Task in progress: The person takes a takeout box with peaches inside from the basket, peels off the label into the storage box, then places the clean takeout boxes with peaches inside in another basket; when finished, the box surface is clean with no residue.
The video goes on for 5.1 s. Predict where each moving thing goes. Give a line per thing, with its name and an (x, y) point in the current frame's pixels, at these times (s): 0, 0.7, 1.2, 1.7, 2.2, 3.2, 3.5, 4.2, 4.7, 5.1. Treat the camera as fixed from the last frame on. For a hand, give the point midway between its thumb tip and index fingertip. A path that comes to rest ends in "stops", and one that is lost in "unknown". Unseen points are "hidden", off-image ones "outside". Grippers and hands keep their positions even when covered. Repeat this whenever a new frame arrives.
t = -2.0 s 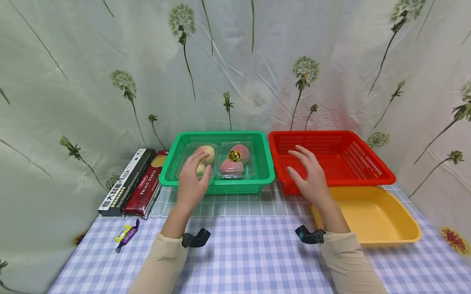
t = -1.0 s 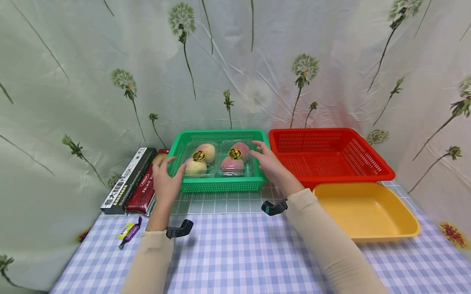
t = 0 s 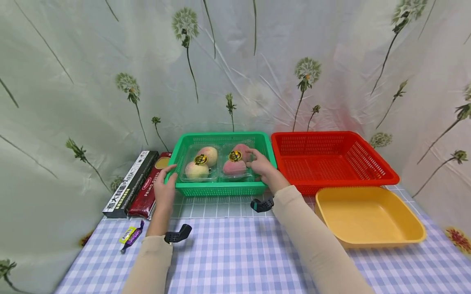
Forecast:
clear plastic box of peaches: (238, 161) (237, 160) (237, 160) (240, 152) (251, 162) (257, 222) (259, 221) (263, 219) stops
round black and gold label: (235, 156) (233, 154) (234, 154) (239, 144) (256, 153) (259, 219) (261, 214) (268, 212) (267, 209) (267, 208)
left hand: (173, 169) (172, 170) (172, 171) (172, 170) (170, 171) (192, 163) (226, 182) (245, 218) (247, 214) (245, 213)
right hand: (244, 157) (241, 153) (245, 151) (257, 144) (277, 153) (271, 199) (271, 197) (274, 198) (267, 206) (263, 208)

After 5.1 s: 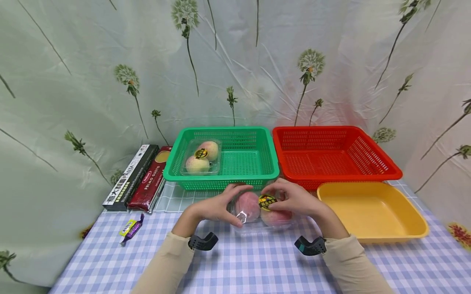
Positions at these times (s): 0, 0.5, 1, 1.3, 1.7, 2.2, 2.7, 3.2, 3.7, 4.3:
round black and gold label: (268, 203) (268, 202) (268, 200) (269, 201) (270, 201) (285, 191) (319, 186) (336, 196) (333, 203) (330, 205)
right hand: (264, 203) (265, 204) (262, 204) (261, 203) (266, 202) (286, 186) (318, 179) (334, 193) (334, 202) (338, 194)

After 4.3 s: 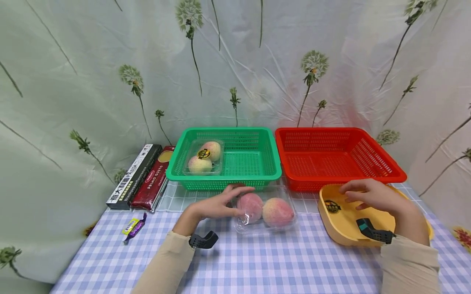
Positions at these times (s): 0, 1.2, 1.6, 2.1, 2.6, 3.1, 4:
clear plastic box of peaches: (265, 211) (269, 210) (272, 213) (275, 216) (276, 219) (279, 220) (306, 170)
left hand: (247, 203) (248, 194) (250, 197) (254, 197) (257, 200) (259, 201) (281, 159)
right hand: (341, 196) (395, 170) stops

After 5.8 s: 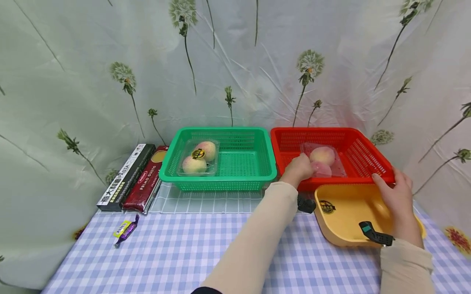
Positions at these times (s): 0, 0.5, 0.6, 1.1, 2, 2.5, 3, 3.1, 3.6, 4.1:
clear plastic box of peaches: (322, 161) (333, 162) stops
left hand: (312, 167) (318, 167) (319, 164) (322, 165) (252, 165) (210, 155) (174, 153) (172, 154) (170, 159) (167, 164)
right hand: (387, 171) (386, 170) (386, 170) (388, 170) (388, 171) (389, 170) (395, 168) (394, 163) (338, 143) (265, 141)

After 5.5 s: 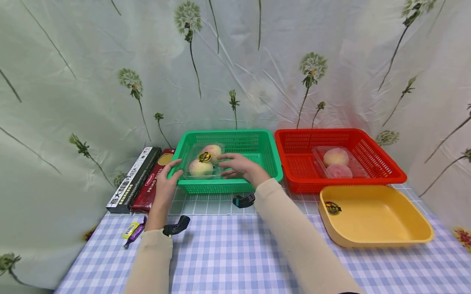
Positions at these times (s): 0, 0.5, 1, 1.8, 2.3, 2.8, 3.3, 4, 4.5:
clear plastic box of peaches: (205, 161) (214, 162) (216, 160) (222, 162) (226, 155) (230, 160) (241, 174) (254, 203) (262, 216)
round black and gold label: (205, 157) (212, 158) (213, 159) (220, 156) (229, 146) (237, 151) (249, 165) (261, 194) (264, 208)
left hand: (177, 165) (177, 165) (177, 165) (177, 166) (176, 166) (176, 165) (176, 165) (173, 163) (204, 157)
right hand: (215, 162) (219, 161) (223, 158) (230, 153) (241, 148) (251, 152) (263, 164) (272, 184) (273, 193)

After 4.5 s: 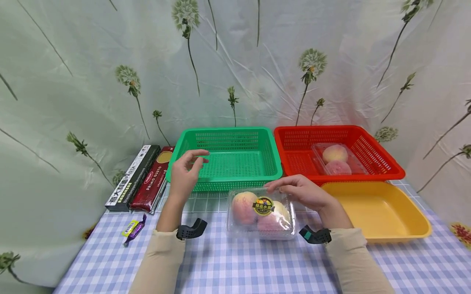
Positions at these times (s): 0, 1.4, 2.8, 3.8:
round black and gold label: (263, 206) (271, 209) (271, 206) (298, 193)
left hand: (203, 155) (247, 206) stops
right hand: (272, 191) (275, 199) (269, 206) (292, 188)

